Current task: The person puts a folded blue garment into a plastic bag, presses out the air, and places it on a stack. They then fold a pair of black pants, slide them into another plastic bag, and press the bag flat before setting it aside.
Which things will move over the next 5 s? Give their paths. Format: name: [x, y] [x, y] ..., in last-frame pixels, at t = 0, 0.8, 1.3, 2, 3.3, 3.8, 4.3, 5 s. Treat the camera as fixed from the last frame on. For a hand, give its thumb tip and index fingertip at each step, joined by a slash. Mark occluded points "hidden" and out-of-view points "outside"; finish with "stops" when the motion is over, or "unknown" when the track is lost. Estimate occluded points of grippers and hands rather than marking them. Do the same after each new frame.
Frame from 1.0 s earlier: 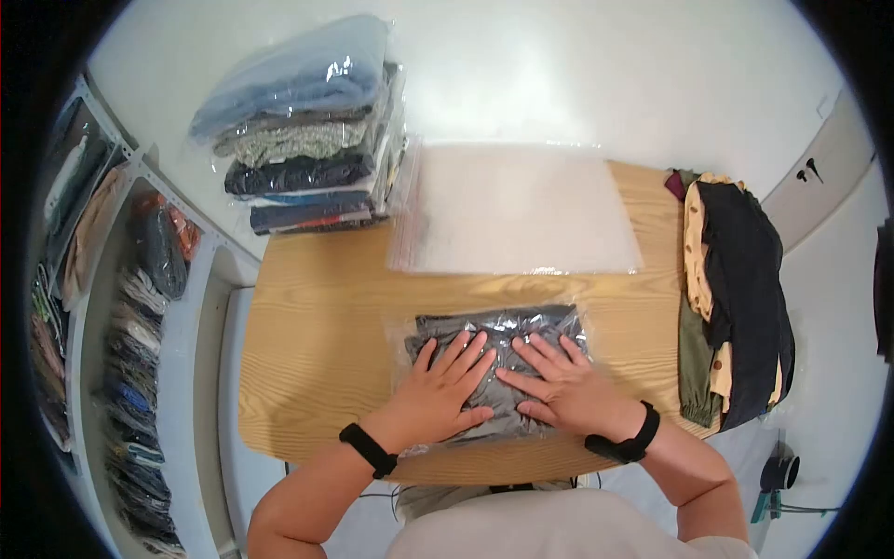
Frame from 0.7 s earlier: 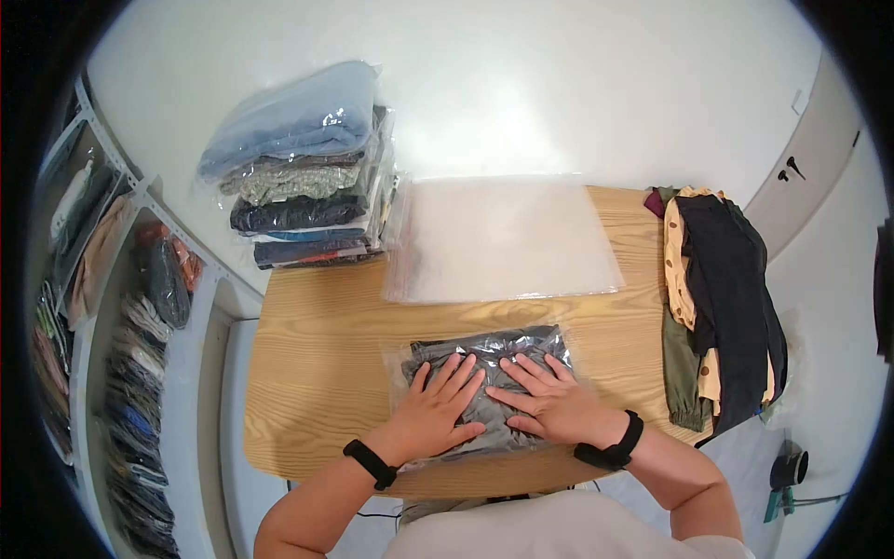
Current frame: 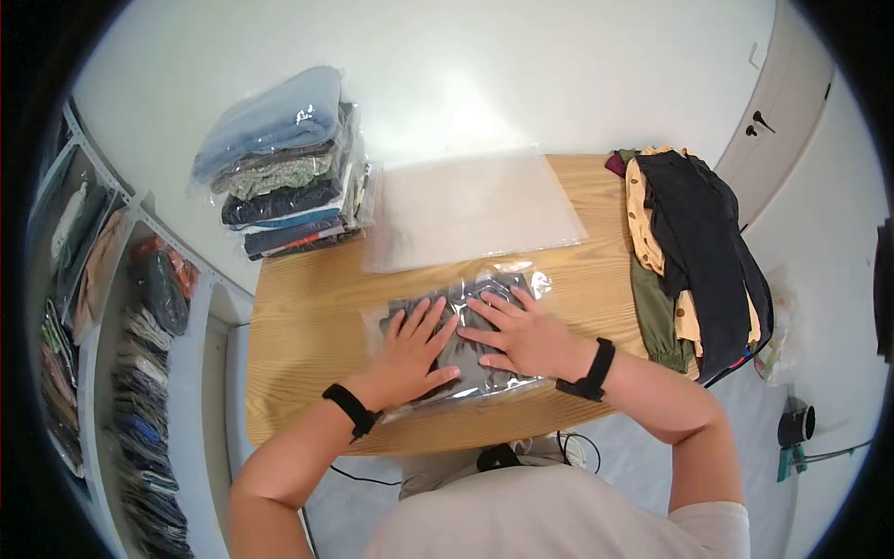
bagged folded black pants: [462, 340] [462, 340] [462, 340] [463, 340] [447, 361] [448, 346] stops
left hand: [453, 374]/[452, 322] [448, 371]/[448, 321] [448, 371]/[450, 320] [417, 414]/[417, 373] [362, 396]/[356, 373] [374, 381]/[379, 385] [382, 401]/[379, 390] [380, 401]/[380, 392]
right hand: [484, 362]/[466, 331] [481, 354]/[461, 323] [481, 358]/[463, 326] [502, 357]/[485, 317] [509, 364]/[505, 341] [524, 333]/[518, 348] [522, 362]/[518, 363] [520, 337]/[533, 355]

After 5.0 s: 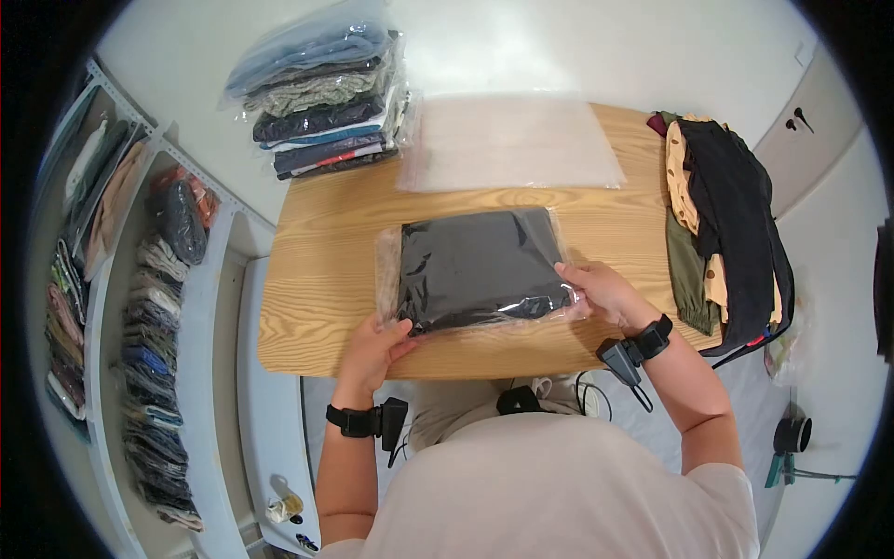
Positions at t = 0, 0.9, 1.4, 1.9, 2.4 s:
bagged folded black pants: [482, 268] [435, 217] [290, 17] [311, 21] [311, 21]
left hand: [407, 320]/[407, 312] [341, 291]/[342, 287] [222, 53]/[217, 59] [207, 65]/[190, 67] [282, 131]/[264, 111]
right hand: [558, 266]/[569, 287] [553, 233]/[547, 222] outside outside/[413, 11] [679, 147]/[670, 145]

